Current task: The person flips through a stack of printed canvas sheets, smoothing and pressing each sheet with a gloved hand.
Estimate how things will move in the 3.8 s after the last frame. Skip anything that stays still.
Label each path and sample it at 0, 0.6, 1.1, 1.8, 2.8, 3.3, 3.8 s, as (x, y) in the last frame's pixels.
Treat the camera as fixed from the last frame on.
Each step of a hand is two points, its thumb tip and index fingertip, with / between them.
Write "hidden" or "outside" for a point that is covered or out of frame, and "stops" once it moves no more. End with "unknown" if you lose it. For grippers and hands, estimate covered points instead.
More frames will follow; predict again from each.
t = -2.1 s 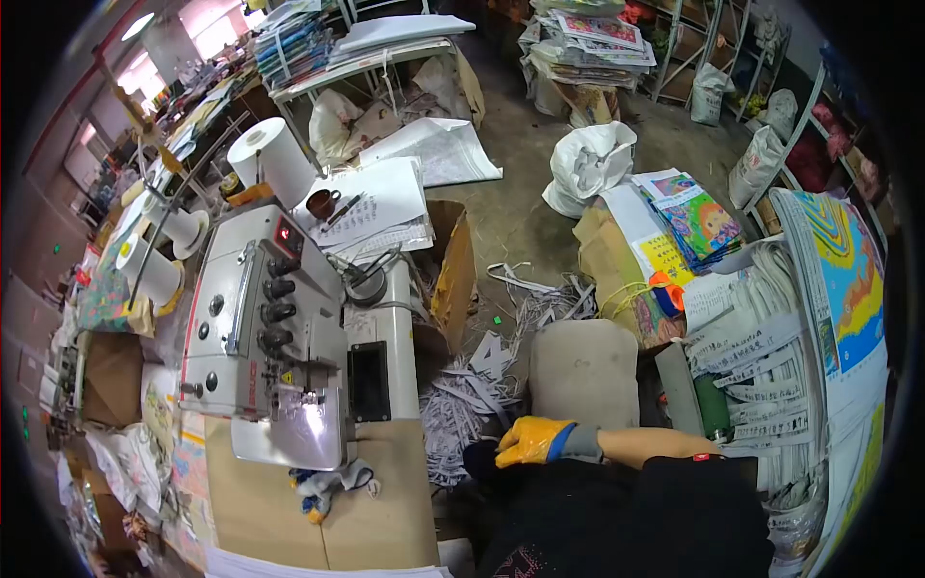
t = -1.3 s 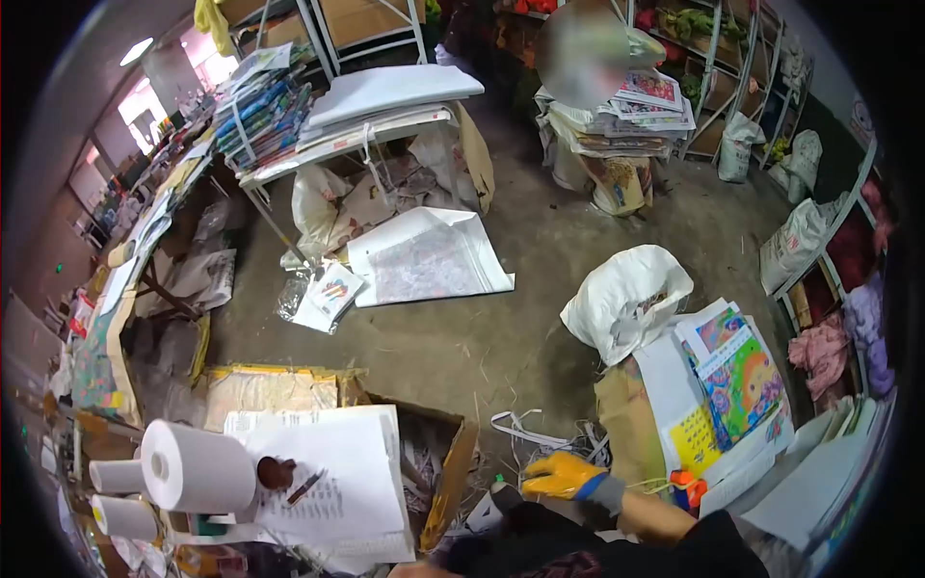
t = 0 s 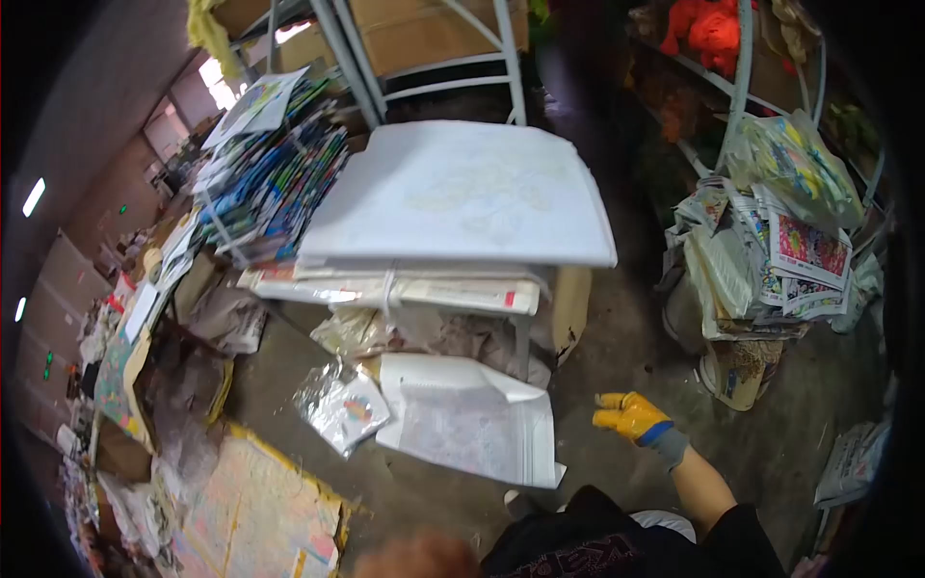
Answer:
stack of white printed canvas sheets: (455, 198) (490, 190) (473, 205) (437, 182) (478, 213) (494, 189) (487, 186)
left hand: (387, 518)/(403, 514) (488, 258)/(490, 265) (439, 252)/(433, 262) (484, 275)/(451, 285) (519, 306)/(468, 297) (575, 251)/(546, 226) (494, 196)/(487, 193)
right hand: (602, 395)/(598, 393) (606, 210)/(597, 221) (559, 179)/(552, 172) (482, 151)/(495, 140) (584, 234)/(573, 229) (578, 162)/(571, 165) (564, 150)/(543, 154)

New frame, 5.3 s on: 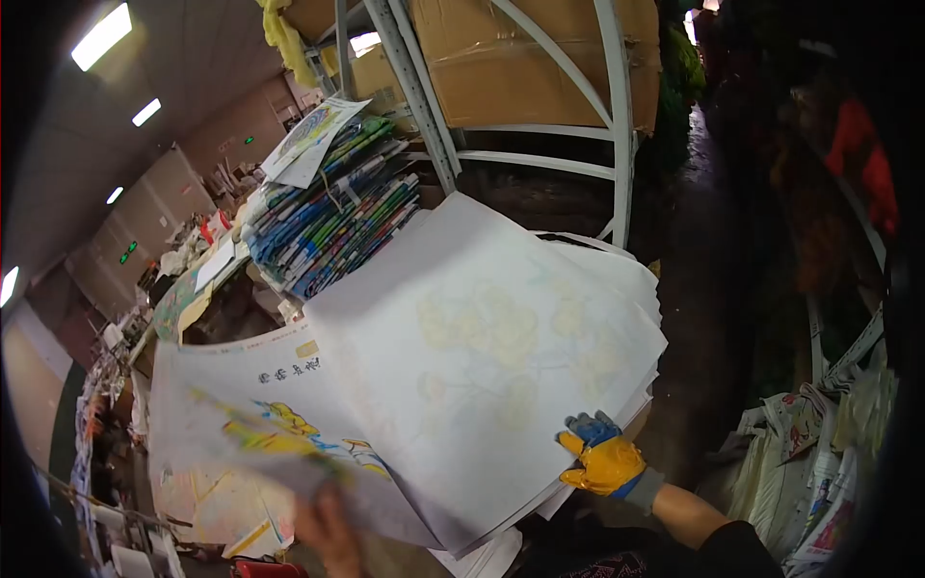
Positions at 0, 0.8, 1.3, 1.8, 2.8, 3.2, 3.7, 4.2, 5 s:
stack of white printed canvas sheets: (477, 361) (478, 364) (478, 365) (490, 364) (485, 374) (488, 375) (495, 379) (491, 369) (491, 368)
left hand: (320, 491)/(316, 481) (581, 447)/(575, 422) (519, 500)/(525, 473) (497, 516)/(497, 489) (531, 511)/(515, 475) (524, 493)/(524, 479) (499, 477)/(502, 474) (520, 492)/(522, 481) (407, 515)/(392, 510)
right hand: (567, 475)/(564, 436) (581, 482)/(574, 447) (584, 479)/(575, 441) (590, 471)/(591, 422) (640, 405)/(631, 408) (645, 401)/(634, 402) (645, 402)/(640, 406) (634, 413)/(628, 408) (642, 390)/(635, 394)

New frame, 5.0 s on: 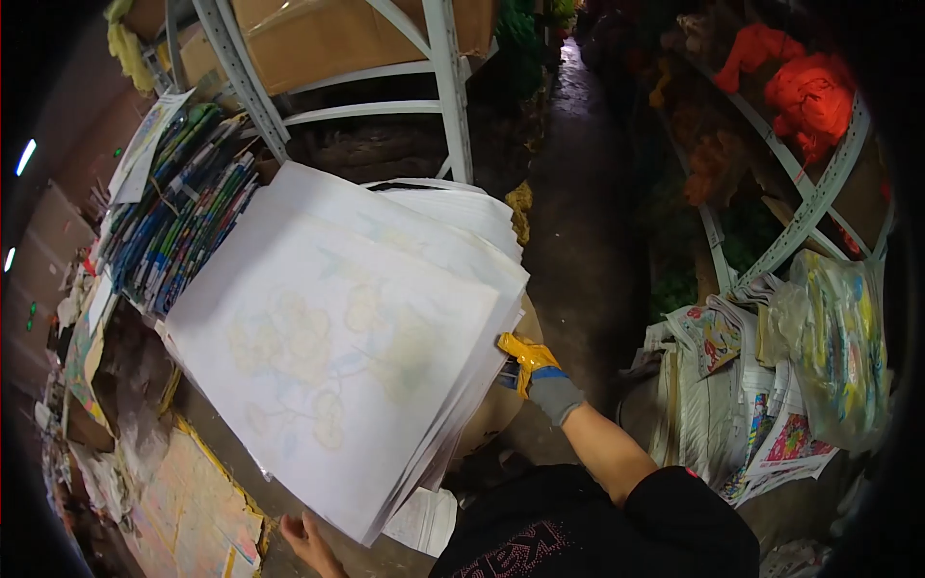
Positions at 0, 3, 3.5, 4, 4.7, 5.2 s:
stack of white printed canvas sheets: (344, 340) hidden (339, 318) stops
small white wax piece: hidden hidden hidden hidden outside (475, 485)
right hand: (505, 335)/(500, 340) outside unknown

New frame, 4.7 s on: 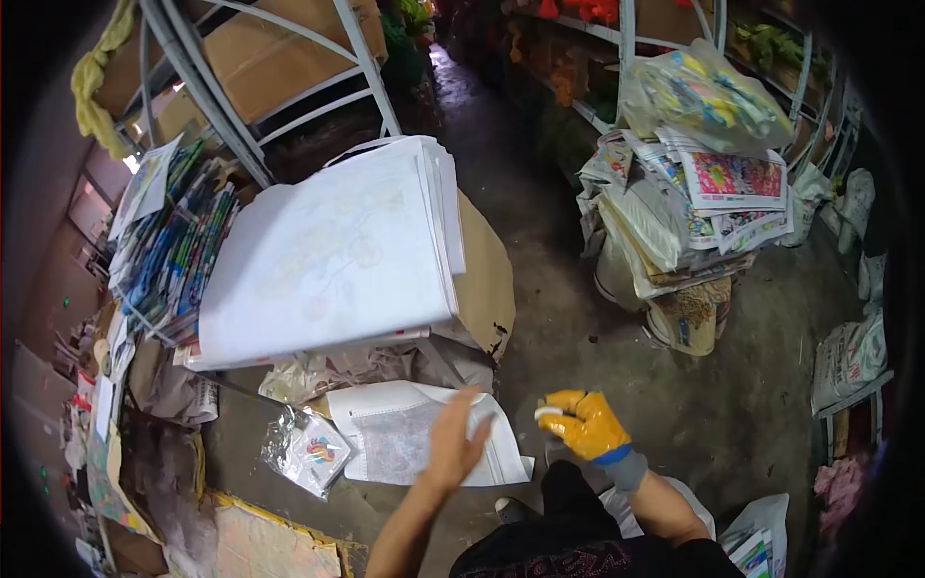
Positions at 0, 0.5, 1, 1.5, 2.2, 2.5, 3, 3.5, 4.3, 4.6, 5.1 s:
small white wax piece: (548, 413) (484, 233) (457, 232) (453, 221) (441, 205) (443, 205) (443, 220) (449, 226) (435, 188) stops
left hand: (491, 423)/(483, 385) (423, 281)/(435, 258) (442, 243)/(431, 223) (444, 248)/(435, 222) (444, 245)/(434, 221) (441, 245)/(432, 221) (440, 245)/(427, 216) (439, 243)/(427, 216) (430, 215)/(426, 191) stops
right hand: (542, 421)/(541, 411) (482, 237)/(484, 233) (454, 235)/(459, 229) (450, 231)/(453, 225) (443, 219)/(442, 213) (444, 220)/(443, 216) (440, 226)/(441, 220) (444, 232)/(445, 224) (434, 203)/(435, 199) (435, 201)/(433, 193) (430, 195)/(431, 188)

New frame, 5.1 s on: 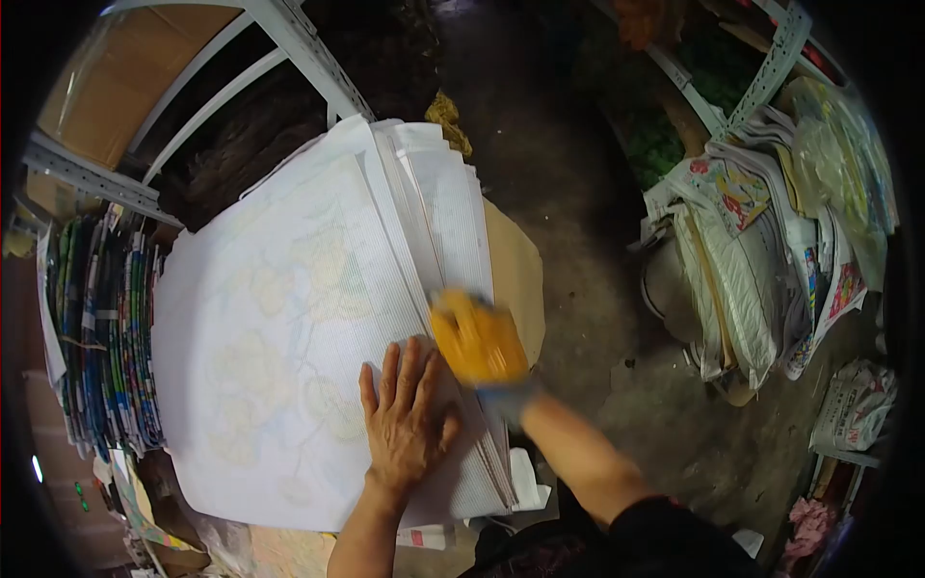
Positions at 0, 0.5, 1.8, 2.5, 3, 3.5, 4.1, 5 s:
small white wax piece: (439, 306) (448, 335) hidden hidden (389, 265) (363, 214) (363, 215) (319, 177)
left hand: (447, 411)/(432, 353) (453, 411)/(434, 353) (463, 411)/(438, 362) (484, 375)/(449, 342) (422, 352)/(384, 308) (414, 319)/(380, 281) (414, 316)/(379, 277) (413, 282)/(383, 257)
right hand: (441, 341)/(441, 313) (439, 323)/(438, 305) (377, 167)/(380, 163) (376, 146)/(381, 142) (397, 280)/(391, 267) (371, 238)/(377, 233) (357, 219)/(369, 217) (325, 180)/(327, 178)

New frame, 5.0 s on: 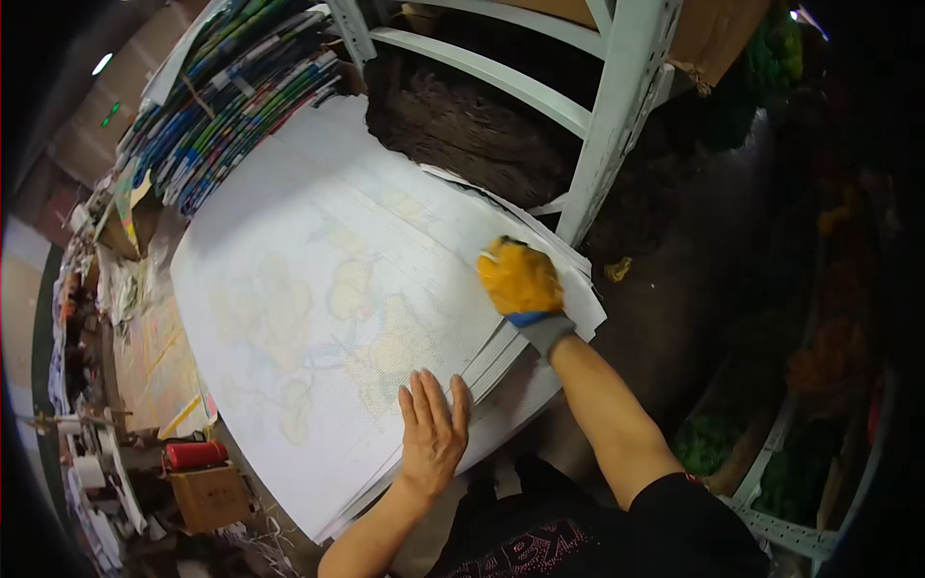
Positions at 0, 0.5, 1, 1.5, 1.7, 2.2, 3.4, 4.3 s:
small white wax piece: (488, 256) (466, 391) (455, 372) (380, 294) (388, 307) (384, 304) (486, 305) (455, 277)
left hand: (446, 418)/(451, 382) (483, 436)/(466, 398) (479, 426)/(465, 399) (473, 425)/(465, 401) (479, 428)/(468, 403) (478, 425)/(471, 403) (493, 398)/(494, 366) (517, 387)/(528, 358)
right hand: (489, 266)/(493, 263) (469, 400)/(468, 386) (448, 368)/(447, 357) (394, 321)/(396, 314) (389, 315)/(394, 307) (381, 287)/(379, 278) (480, 314)/(482, 301) (474, 302)/(469, 289)

